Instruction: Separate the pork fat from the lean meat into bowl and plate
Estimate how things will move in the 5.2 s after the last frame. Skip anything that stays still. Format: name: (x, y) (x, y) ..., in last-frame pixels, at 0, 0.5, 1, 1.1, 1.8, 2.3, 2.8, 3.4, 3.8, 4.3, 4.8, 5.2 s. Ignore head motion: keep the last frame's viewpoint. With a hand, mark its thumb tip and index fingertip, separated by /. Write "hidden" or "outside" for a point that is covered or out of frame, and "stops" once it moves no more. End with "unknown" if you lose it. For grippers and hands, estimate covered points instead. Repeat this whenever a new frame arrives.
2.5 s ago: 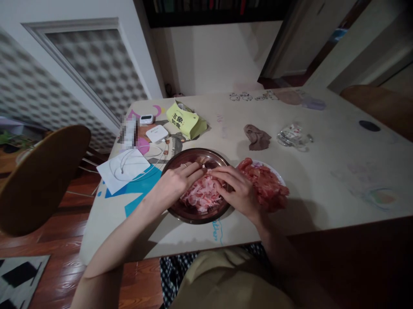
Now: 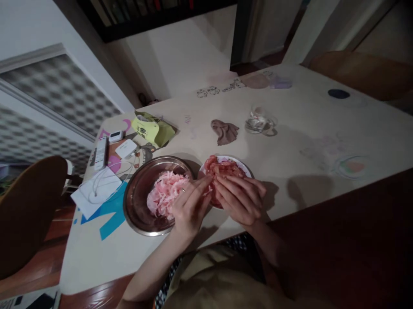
piece of raw pork with fat: (212, 184) (227, 185) (231, 188) (231, 188) (236, 188) (230, 186) (230, 186) (231, 187) (232, 188) (231, 182) (223, 183) (189, 189)
left hand: (210, 192)/(214, 180) (229, 188)/(233, 180) (233, 192)/(237, 182) (234, 194)/(238, 183) (231, 197)/(240, 184) (230, 188)/(235, 178) (228, 188)/(234, 179) (231, 192)/(235, 184) (233, 193)/(238, 186) (231, 189)/(234, 182) (226, 188)/(227, 178) (203, 186)/(195, 172)
right hand: (218, 188)/(210, 186) (234, 188)/(230, 181) (237, 188)/(235, 186) (235, 190)/(234, 189) (240, 187)/(239, 190) (242, 185)/(242, 181) (240, 182)/(240, 185) (240, 181)/(237, 181) (241, 179)/(238, 181) (251, 170)/(247, 171) (247, 171)/(243, 172) (238, 174)/(234, 176)

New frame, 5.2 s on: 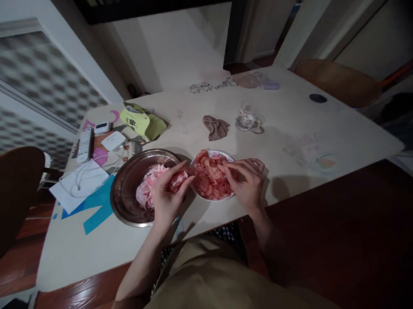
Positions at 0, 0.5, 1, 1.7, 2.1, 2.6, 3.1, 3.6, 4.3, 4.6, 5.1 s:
piece of raw pork with fat: (179, 179) (132, 181) (129, 181) (148, 182) (175, 179) (207, 170) (219, 172) (221, 178) (216, 175) (213, 176) (216, 178)
left hand: (193, 177)/(186, 164) (145, 178)/(128, 159) (139, 182)/(131, 171) (158, 186)/(153, 171) (187, 181)/(183, 164) (215, 172)/(212, 159) (223, 176)/(222, 164) (224, 182)/(227, 172) (220, 180)/(219, 168) (218, 180)/(215, 164) (214, 183)/(222, 171)
right hand: (226, 167)/(223, 168) (167, 176)/(164, 180) (146, 179)/(138, 177) (165, 180)/(156, 179) (193, 178)/(185, 177) (222, 172)/(220, 170) (229, 169)/(227, 171) (229, 178)/(226, 177) (228, 171)/(224, 172) (224, 173)/(221, 170) (227, 174)/(223, 176)

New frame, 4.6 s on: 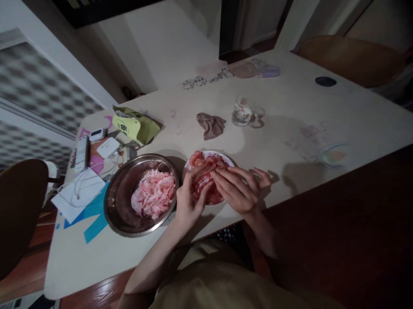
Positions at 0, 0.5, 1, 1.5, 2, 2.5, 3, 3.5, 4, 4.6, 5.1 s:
piece of raw pork with fat: (204, 181) (208, 184) (206, 182) (204, 179) (189, 178) (175, 184) (193, 178) (209, 177) (211, 176) (208, 178) (206, 175)
left hand: (210, 185)/(205, 169) (206, 188)/(213, 175) (207, 187)/(208, 169) (207, 184)/(207, 166) (197, 180)/(194, 166) (184, 185)/(185, 176) (200, 182)/(207, 176) (212, 180)/(218, 177) (208, 180)/(216, 173) (211, 180)/(216, 176) (205, 178)/(212, 171)
right hand: (216, 178)/(211, 175) (219, 178)/(215, 180) (224, 171)/(222, 173) (229, 165)/(226, 168) (225, 166)/(223, 169) (192, 177)/(189, 178) (205, 177)/(200, 177) (223, 172)/(222, 175) (227, 169)/(226, 170) (219, 174)/(217, 175) (226, 170)/(224, 170)

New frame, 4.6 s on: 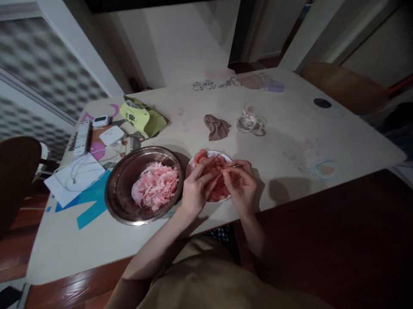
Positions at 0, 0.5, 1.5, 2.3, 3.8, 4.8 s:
piece of raw pork with fat: (214, 174) (212, 172) (174, 175) (138, 183) (215, 173) (214, 176)
left hand: (217, 177)/(221, 174) (211, 175)/(218, 169) (186, 166)/(187, 158) (124, 180)/(129, 160) (214, 177)/(216, 169) (215, 180)/(215, 174)
right hand: (225, 171)/(223, 173) (233, 169)/(231, 168) (207, 177)/(203, 179) (149, 187)/(133, 177) (226, 171)/(221, 164) (222, 173)/(217, 168)

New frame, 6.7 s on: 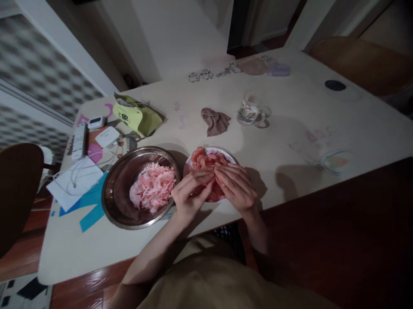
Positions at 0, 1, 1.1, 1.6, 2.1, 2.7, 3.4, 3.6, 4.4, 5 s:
piece of raw pork with fat: (212, 175) (221, 170) (221, 170) (215, 170) (200, 172) (190, 176) (126, 193) (119, 198) (137, 189) (147, 184)
left hand: (212, 183)/(214, 180) (212, 181)/(213, 173) (211, 181)/(211, 172) (210, 179)/(209, 169) (207, 176)/(202, 166) (196, 180)/(191, 169) (134, 196)/(137, 183) (127, 202)/(128, 189) (137, 190)/(140, 182) (147, 182)/(155, 175)
right hand: (220, 180)/(214, 170) (218, 173)/(222, 162) (218, 172)/(223, 163) (218, 171)/(221, 161) (215, 170)/(214, 160) (203, 175)/(191, 171) (149, 194)/(130, 195) (145, 198)/(119, 203) (143, 188)/(139, 192) (146, 186)/(146, 185)

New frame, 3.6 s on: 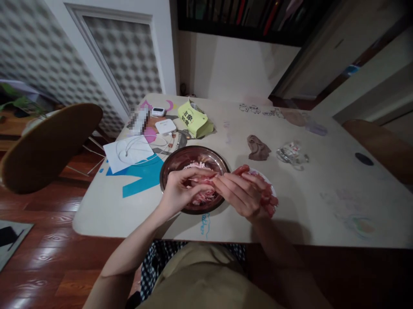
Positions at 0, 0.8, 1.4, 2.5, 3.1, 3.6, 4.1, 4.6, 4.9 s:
piece of raw pork with fat: (205, 180) (210, 179) (213, 178) (240, 178) (272, 191) (274, 192) (259, 191) (265, 191) (259, 185)
left hand: (216, 187)/(214, 176) (209, 179)/(215, 174) (209, 177)/(218, 173) (251, 183)/(248, 175) (273, 195)/(278, 193) (264, 198)/(273, 195) (256, 196)/(265, 187) (256, 197)/(262, 189) (252, 198)/(257, 179)
right hand: (221, 189)/(208, 184) (216, 180)/(210, 182) (219, 179)/(217, 179) (252, 178)/(251, 178) (279, 195)/(279, 193) (289, 196)/(291, 194) (286, 196)/(287, 194) (280, 191)/(280, 189) (273, 180)/(272, 179)

